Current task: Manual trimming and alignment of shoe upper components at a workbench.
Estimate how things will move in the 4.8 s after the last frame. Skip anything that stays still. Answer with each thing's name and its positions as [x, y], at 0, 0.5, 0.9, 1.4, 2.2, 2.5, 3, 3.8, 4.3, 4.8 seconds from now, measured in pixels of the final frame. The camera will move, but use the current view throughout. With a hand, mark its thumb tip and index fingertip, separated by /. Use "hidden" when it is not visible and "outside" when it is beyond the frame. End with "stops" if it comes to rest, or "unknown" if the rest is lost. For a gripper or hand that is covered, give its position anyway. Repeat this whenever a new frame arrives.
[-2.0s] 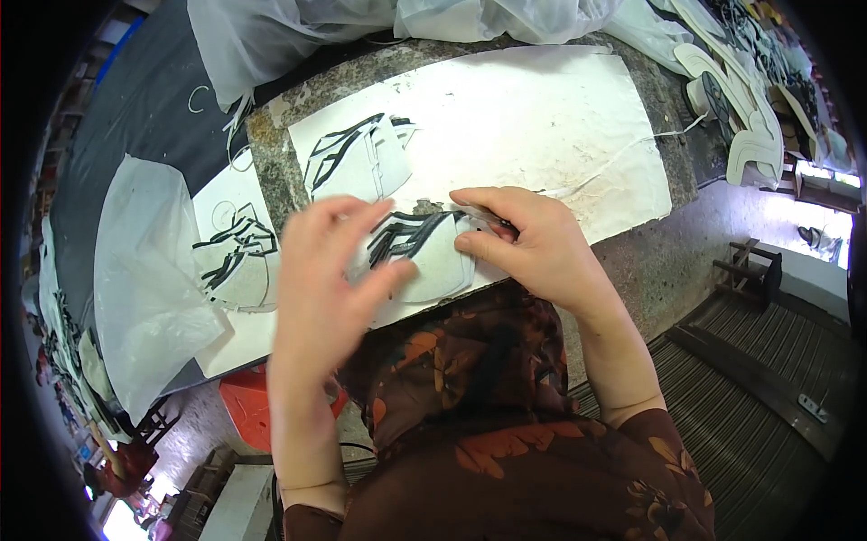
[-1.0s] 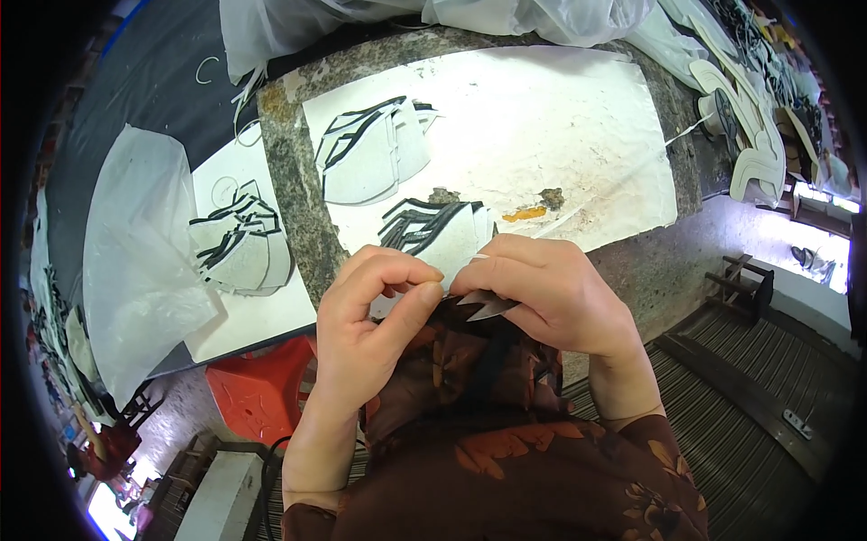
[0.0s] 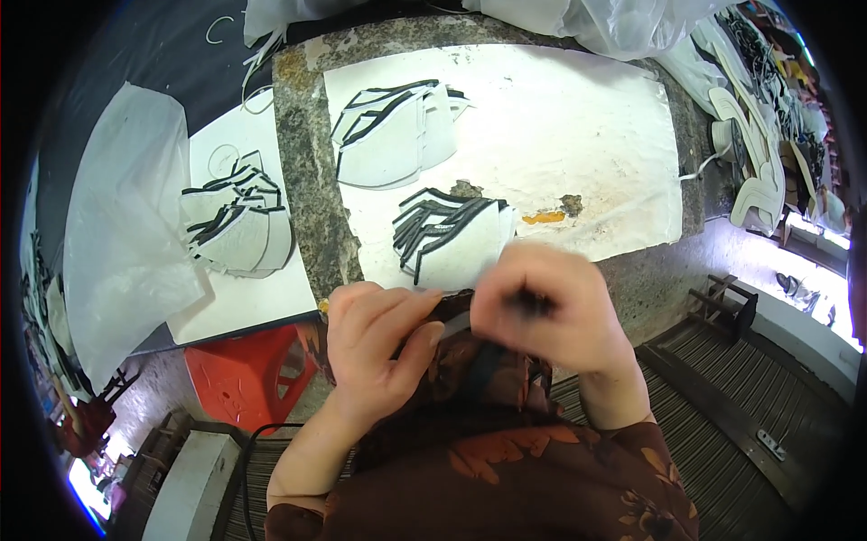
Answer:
black thread snips: [528, 304] [475, 243] [473, 244] [481, 244] [492, 241] [507, 234] [509, 221] [516, 192] [545, 209] [551, 229]
white tape strip: [455, 325] [611, 184] [614, 184] [616, 183] [609, 185] [617, 184] [616, 176] [618, 166] [624, 172] [650, 183]
gray shoe upper piece with black trim: [461, 254] [434, 265] [435, 266] [437, 262] [450, 264] [468, 265] [474, 262] [487, 250] [483, 251] [485, 310]
left hand: [437, 327]/[436, 305] [431, 313]/[442, 283] [432, 311]/[443, 283] [429, 311]/[440, 283] [445, 305]/[443, 274] [456, 304]/[446, 249] [458, 298]/[453, 246] [460, 284]/[472, 238] [457, 287]/[456, 230] [493, 287]/[480, 266]
right hand: [479, 317]/[482, 311] [458, 251]/[469, 246] [458, 248]/[470, 244] [460, 247]/[473, 243] [471, 236]/[481, 230] [488, 228]/[498, 226] [492, 218]/[501, 216] [509, 196]/[514, 197] [509, 226]/[510, 221] [512, 261]/[508, 254]

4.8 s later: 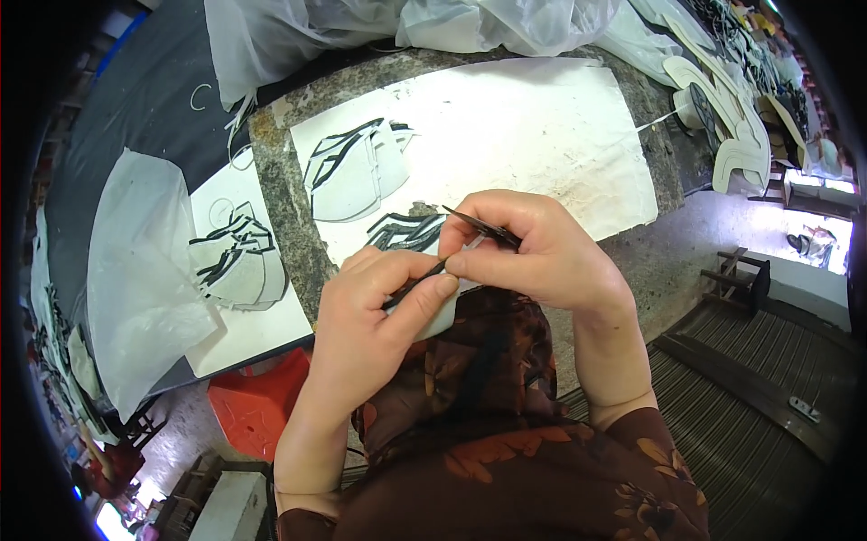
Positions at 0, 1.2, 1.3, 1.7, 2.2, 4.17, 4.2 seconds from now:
black thread snips: [490, 230] [460, 241] [456, 243] [488, 229] [471, 212] [453, 313] [452, 294]
white tape strip: [585, 165] [465, 225] [464, 225] [642, 117] [642, 117] [549, 212] [549, 209]
gray shoe upper piece with black trim: [436, 311] [428, 320] [428, 320] [432, 316] [399, 268] [333, 179] [333, 179]
left hand: [448, 291]/[436, 274] [426, 275]/[440, 244] [424, 277]/[440, 244] [429, 284]/[428, 233] [382, 230]/[368, 185] [410, 321]/[414, 292] [410, 321]/[413, 292]
right hand: [458, 264]/[455, 259] [476, 237]/[448, 241] [472, 242]/[447, 247] [458, 248]/[442, 243] [434, 234]/[426, 233] [423, 317]/[422, 309] [423, 306]/[423, 298]

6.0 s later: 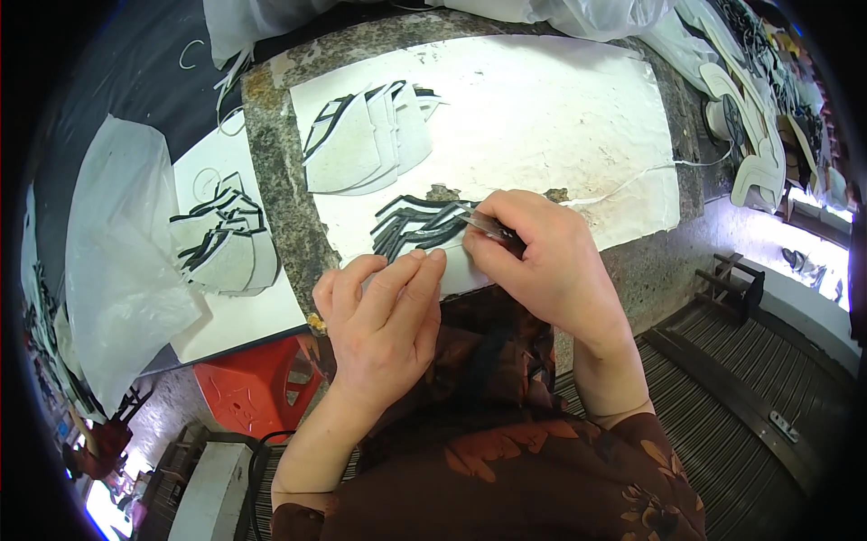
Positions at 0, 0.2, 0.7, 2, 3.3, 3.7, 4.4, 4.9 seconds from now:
black thread snips: [499, 233] [506, 219] [512, 205] [536, 204] [501, 228] [506, 226] [503, 230] [474, 214]
white tape strip: [610, 191] [620, 189] [623, 178] [616, 176] [466, 190] [464, 193] [456, 202] [614, 161]
gray shoe upper piece with black trim: [455, 265] [463, 262] [470, 254] [470, 256] [445, 293] [440, 295] [435, 288] [436, 284]
left hand: [426, 290]/[437, 255] [426, 294]/[441, 254] [427, 294]/[451, 249] [419, 283]/[431, 222] [445, 244]/[437, 233] [446, 248]/[444, 240] [439, 242]/[446, 226] [446, 244]/[452, 229]
right hand: [478, 238]/[489, 230] [488, 227]/[498, 219] [494, 215]/[504, 202] [498, 222]/[499, 210] [493, 241]/[481, 206] [491, 246]/[482, 199] [487, 251]/[480, 221] [495, 212]/[469, 235]

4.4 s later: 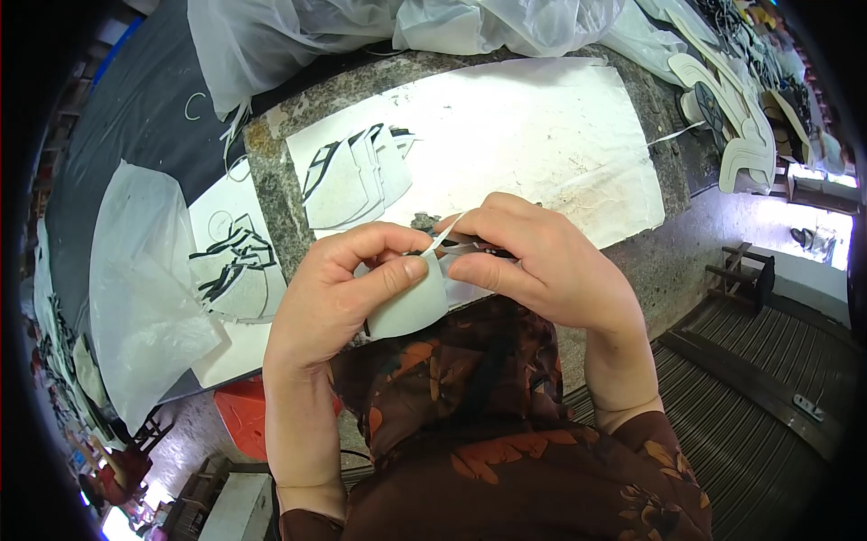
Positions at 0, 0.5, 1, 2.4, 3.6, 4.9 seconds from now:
black thread snips: [474, 246] [446, 235] [436, 236] [487, 250] [539, 223] [534, 242]
white tape strip: [450, 227] [596, 169] [602, 163] stops
gray shoe upper piece with black trim: [412, 300] [412, 297] [391, 300] [424, 311] [460, 305] [451, 311]
left hand: [419, 263]/[426, 249] [425, 264]/[432, 250] [401, 278]/[393, 229] [386, 312]/[392, 291] [406, 289]/[436, 287] [430, 302]/[411, 310]
right hand: [458, 266]/[455, 241] [461, 231]/[446, 254] [406, 269]/[415, 263] [449, 280]/[455, 280] [486, 251]/[492, 253] [500, 246]/[487, 256]

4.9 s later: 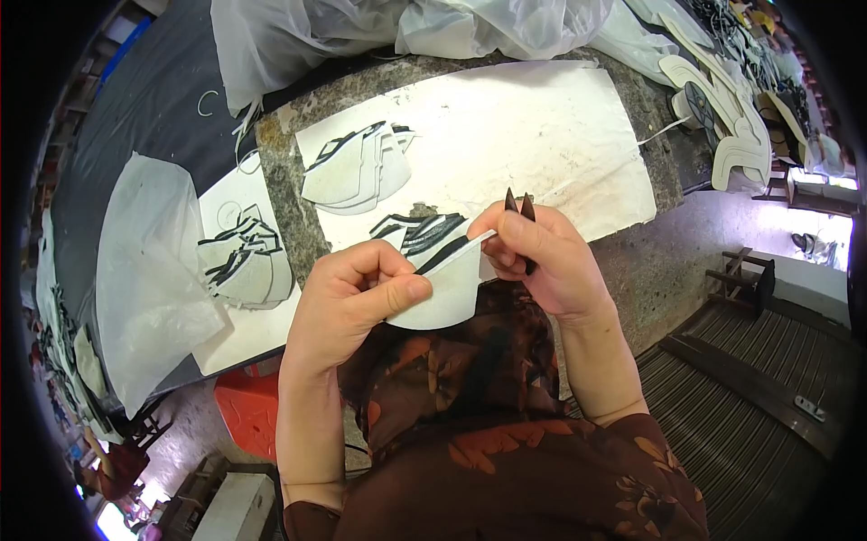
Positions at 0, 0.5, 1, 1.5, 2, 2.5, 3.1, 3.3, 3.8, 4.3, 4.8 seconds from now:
black thread snips: [522, 225] [512, 210] [487, 215] [464, 220] [485, 204] [503, 205] [484, 200] [492, 211] [494, 197] [480, 264] hidden
white tape strip: [596, 168] [596, 168] [596, 168] [596, 168] [596, 168] [596, 168] [596, 168] [596, 168] [596, 168] [576, 185] [565, 177]
gray shoe upper piece with black trim: [444, 289] [438, 269] [429, 278] [433, 279] [433, 277] [431, 280] [433, 284] [431, 285] [368, 216] [328, 163] [328, 163]
gray shoe upper piece with black trim: [388, 307] [388, 307] [388, 307] [388, 307] [388, 307] [388, 307] [388, 307] [388, 307] [388, 307] [376, 257] [365, 267]
left hand: [425, 282]/[407, 290] [421, 266]/[409, 268] [434, 247]/[431, 245] [441, 247]/[439, 236] [437, 246]/[433, 238] [438, 246]/[434, 238] [439, 247]/[436, 236] [440, 249]/[434, 240] [376, 196]/[374, 185] [366, 251]/[364, 218] [338, 268]/[328, 258]
right hand: [490, 227]/[478, 238] [471, 220]/[459, 222] [468, 223]/[455, 218] [477, 212]/[457, 237] [495, 190]/[467, 239] [449, 218]/[464, 226] [452, 224]/[450, 224] [447, 237]/[450, 226] [458, 211]/[441, 206] [456, 265]/[440, 259] [421, 286]/[398, 277]

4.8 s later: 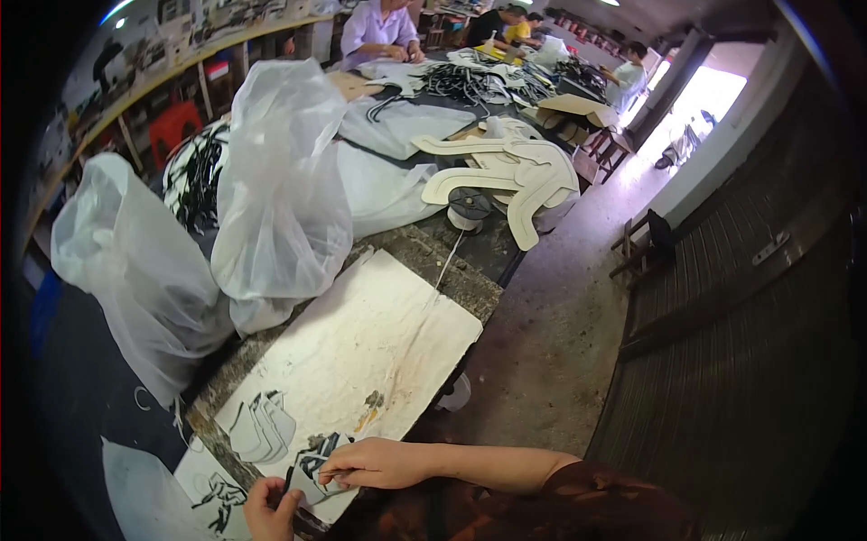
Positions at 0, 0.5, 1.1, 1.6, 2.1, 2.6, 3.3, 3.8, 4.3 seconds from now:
black thread snips: hidden hidden hidden [386, 472] [357, 449] [348, 450] stops
white tape strip: [413, 338] [431, 327] [424, 330] [354, 408] [336, 399] [340, 394] [337, 388] stops
gray shoe upper piece with black trim: [309, 484] [321, 487] [332, 479] [341, 472] stops
left hand: [294, 492]/[284, 487] [301, 470]/[293, 453] [313, 499]/[308, 503] [347, 509]/[333, 501] [348, 492]/[337, 479] stops
right hand: [344, 481]/[327, 482] [359, 497]/[348, 499] [351, 513]/[331, 511] [370, 495]/[368, 488] [342, 466]/[346, 461] [340, 461]/[343, 452] stops

